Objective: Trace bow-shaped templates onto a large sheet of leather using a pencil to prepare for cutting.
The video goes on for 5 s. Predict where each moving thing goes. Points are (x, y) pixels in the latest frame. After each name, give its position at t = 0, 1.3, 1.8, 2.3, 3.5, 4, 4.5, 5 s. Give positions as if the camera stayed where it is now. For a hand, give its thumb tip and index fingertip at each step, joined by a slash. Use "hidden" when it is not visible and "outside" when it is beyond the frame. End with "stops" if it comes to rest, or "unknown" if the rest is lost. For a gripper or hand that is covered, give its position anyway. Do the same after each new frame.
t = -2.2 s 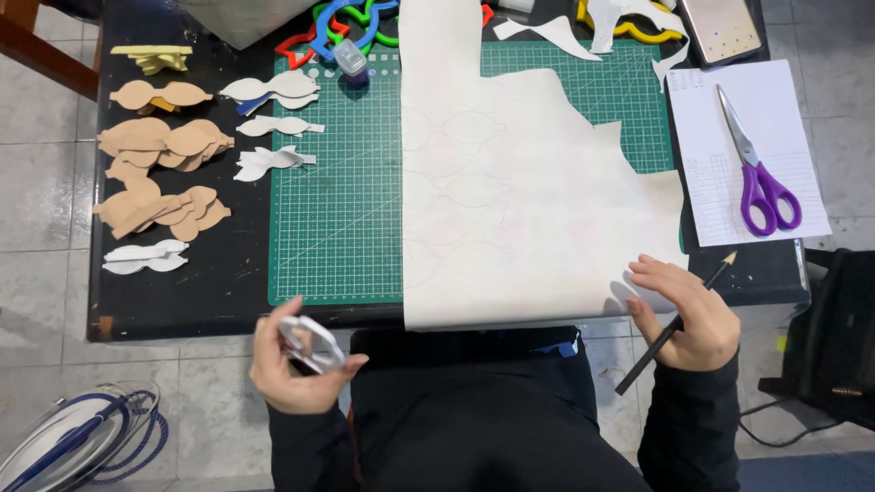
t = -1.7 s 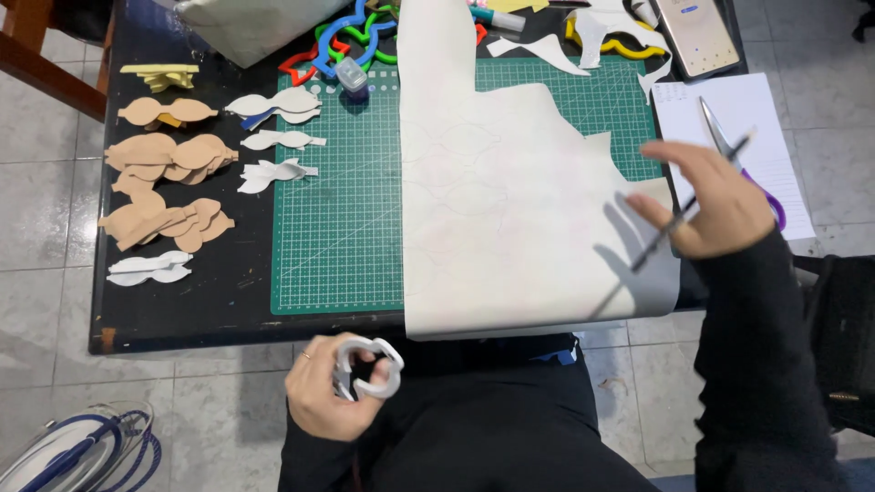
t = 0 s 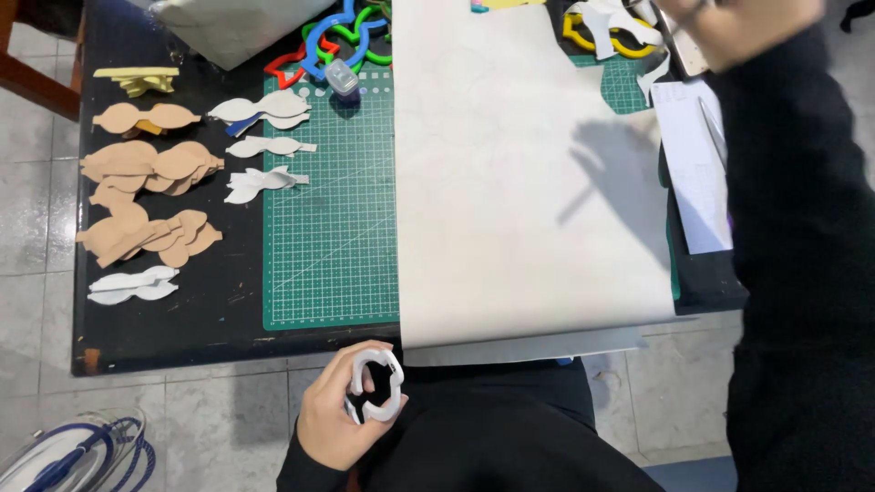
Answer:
white plastic bow template: (375, 385) (456, 281) (436, 292) (443, 295) (465, 265) stops
black pencil: hidden (559, 298) (531, 317) (513, 320) (556, 276) stops
left hand: (400, 396)/(390, 363) (456, 290)/(439, 230) (417, 282)/(381, 238) (424, 290)/(373, 254) (447, 302)/(416, 229) (445, 294)/(419, 231) (444, 294)/(423, 238) (444, 293)/(424, 242)

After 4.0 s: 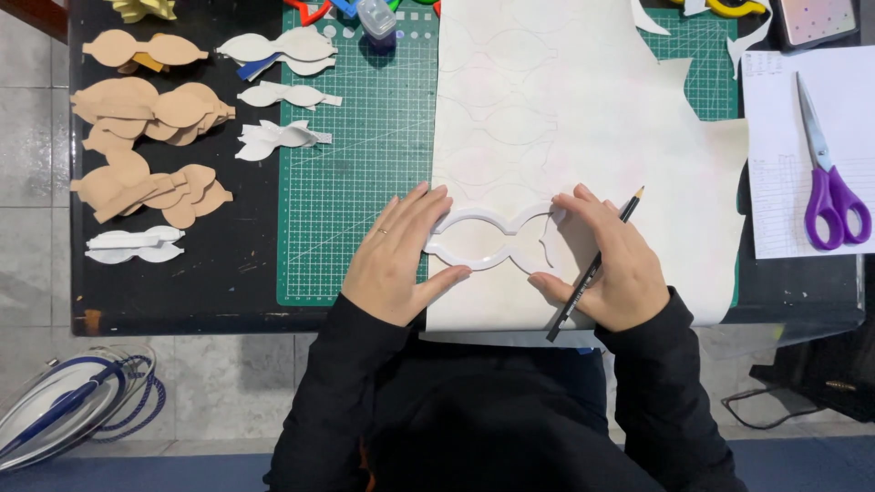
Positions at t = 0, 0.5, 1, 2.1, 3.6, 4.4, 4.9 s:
black pencil: (596, 264) (599, 263) (598, 262) (596, 262) (594, 261) (597, 262) (641, 262)
left hand: (471, 272)/(450, 201) (469, 272)/(454, 209) (470, 271)/(454, 213) (471, 272)/(453, 213) (481, 270)/(475, 209) (481, 271)/(475, 210) (485, 272)/(477, 217)
right hand: (531, 276)/(563, 201) (533, 277)/(564, 201) (532, 277)/(565, 200) (532, 275)/(565, 198) (529, 275)/(560, 201) (532, 281)/(565, 197) (567, 245)/(581, 235)

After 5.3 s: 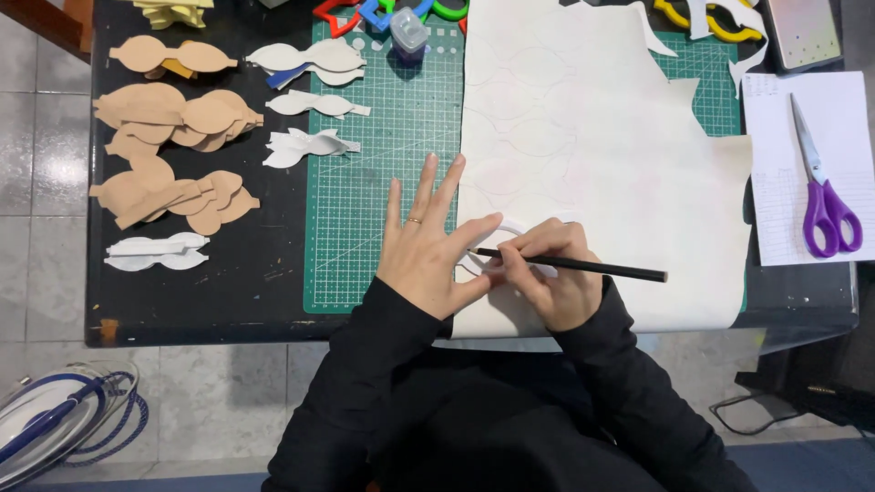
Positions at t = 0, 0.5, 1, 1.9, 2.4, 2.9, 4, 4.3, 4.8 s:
black pencil: (569, 264) (561, 271) (555, 265) (595, 183) (611, 176) (573, 239) (615, 294) (628, 287) (647, 253)
right hand: (506, 253)/(522, 254) (500, 254)/(512, 253) (496, 258)/(513, 254) (545, 213)/(566, 207) (562, 204)/(586, 198) (513, 248)/(540, 237) (554, 254)/(589, 287) (564, 256)/(587, 277) (580, 240)/(613, 246)

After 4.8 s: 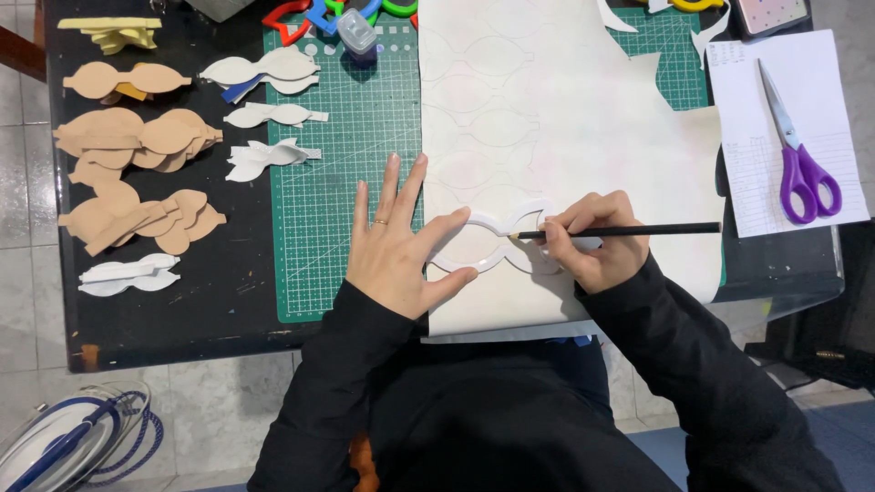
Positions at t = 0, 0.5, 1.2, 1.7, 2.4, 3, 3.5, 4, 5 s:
black pencil: (614, 231) (613, 217) (618, 230) (619, 241) (620, 233) (509, 233) (596, 226) (588, 226) (654, 201)
left hand: (474, 270)/(465, 219) (475, 272)/(465, 220) (475, 273)/(465, 222) (473, 273)/(464, 220) (475, 268)/(465, 218) (476, 269)/(467, 219) (475, 267)/(464, 218) (481, 271)/(469, 219) (534, 272)/(528, 202)
right hand: (548, 225)/(579, 227) (550, 216)/(581, 216) (559, 209)/(578, 216) (554, 234)/(582, 234) (554, 233)/(582, 230) (525, 258)/(523, 242) (548, 254)/(548, 190) (542, 274)/(541, 200) (580, 232)/(571, 222)

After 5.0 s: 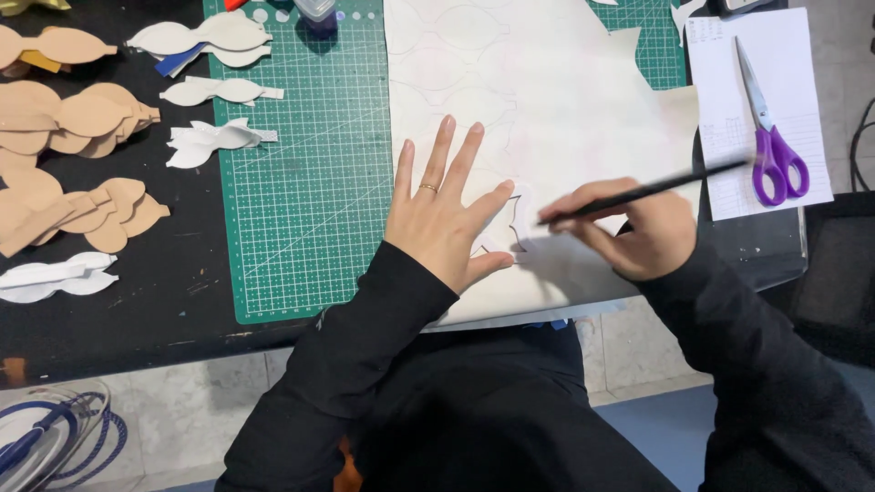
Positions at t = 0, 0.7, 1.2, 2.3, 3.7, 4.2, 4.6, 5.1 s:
white plastic bow template: (485, 230) (487, 231) (483, 234) (485, 233) (486, 233) (477, 235) (482, 245) (590, 267)
black pencil: (643, 193) (516, 227) (503, 214) (511, 209) (519, 198) (599, 248) (588, 256) (671, 313)
left hand: (513, 262)/(510, 187) (513, 257)/(507, 186) (507, 257)/(509, 186) (503, 256)/(510, 188) (511, 262)/(509, 190) (487, 302)/(453, 172) (459, 381)/(451, 348) (508, 367)/(469, 308)
right hand: (564, 222)/(555, 212) (517, 249)/(516, 232) (510, 237)/(504, 220) (504, 227)/(506, 210) (515, 205)/(519, 193) (545, 252)/(551, 182) (528, 282)/(544, 196) (597, 298)/(665, 237)

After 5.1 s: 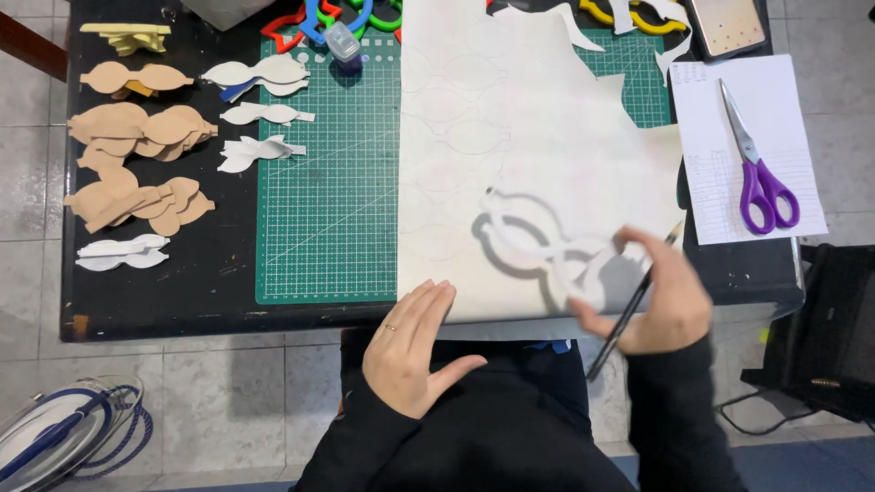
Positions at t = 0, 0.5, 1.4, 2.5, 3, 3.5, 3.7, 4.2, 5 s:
white plastic bow template: (555, 254) (499, 230) (472, 236) (466, 205) (473, 219) (472, 217) (465, 225) (465, 232) (463, 233)
black pencil: (636, 301) (546, 330) (563, 47) (552, 22) (566, 248) (578, 228) (573, 235) stops
large white leather sheet: (533, 167) (533, 167) (527, 155) (521, 143) (544, 167) stops
left hand: (488, 352)/(450, 292) (499, 348)/(445, 279) (491, 290)/(427, 241) (464, 265)/(426, 204) (445, 269)/(421, 195) (434, 259)/(415, 189) (436, 269)/(416, 190) (431, 273)/(414, 195) (428, 271)/(410, 199)
right hand: (570, 289)/(625, 230) (493, 330)/(539, 266) (542, 40)/(568, 7) (533, 11)/outside (512, 261)/(516, 208) (530, 225)/(535, 194) (526, 232)/(528, 208) (522, 239)/(526, 216) (522, 241)/(526, 219)

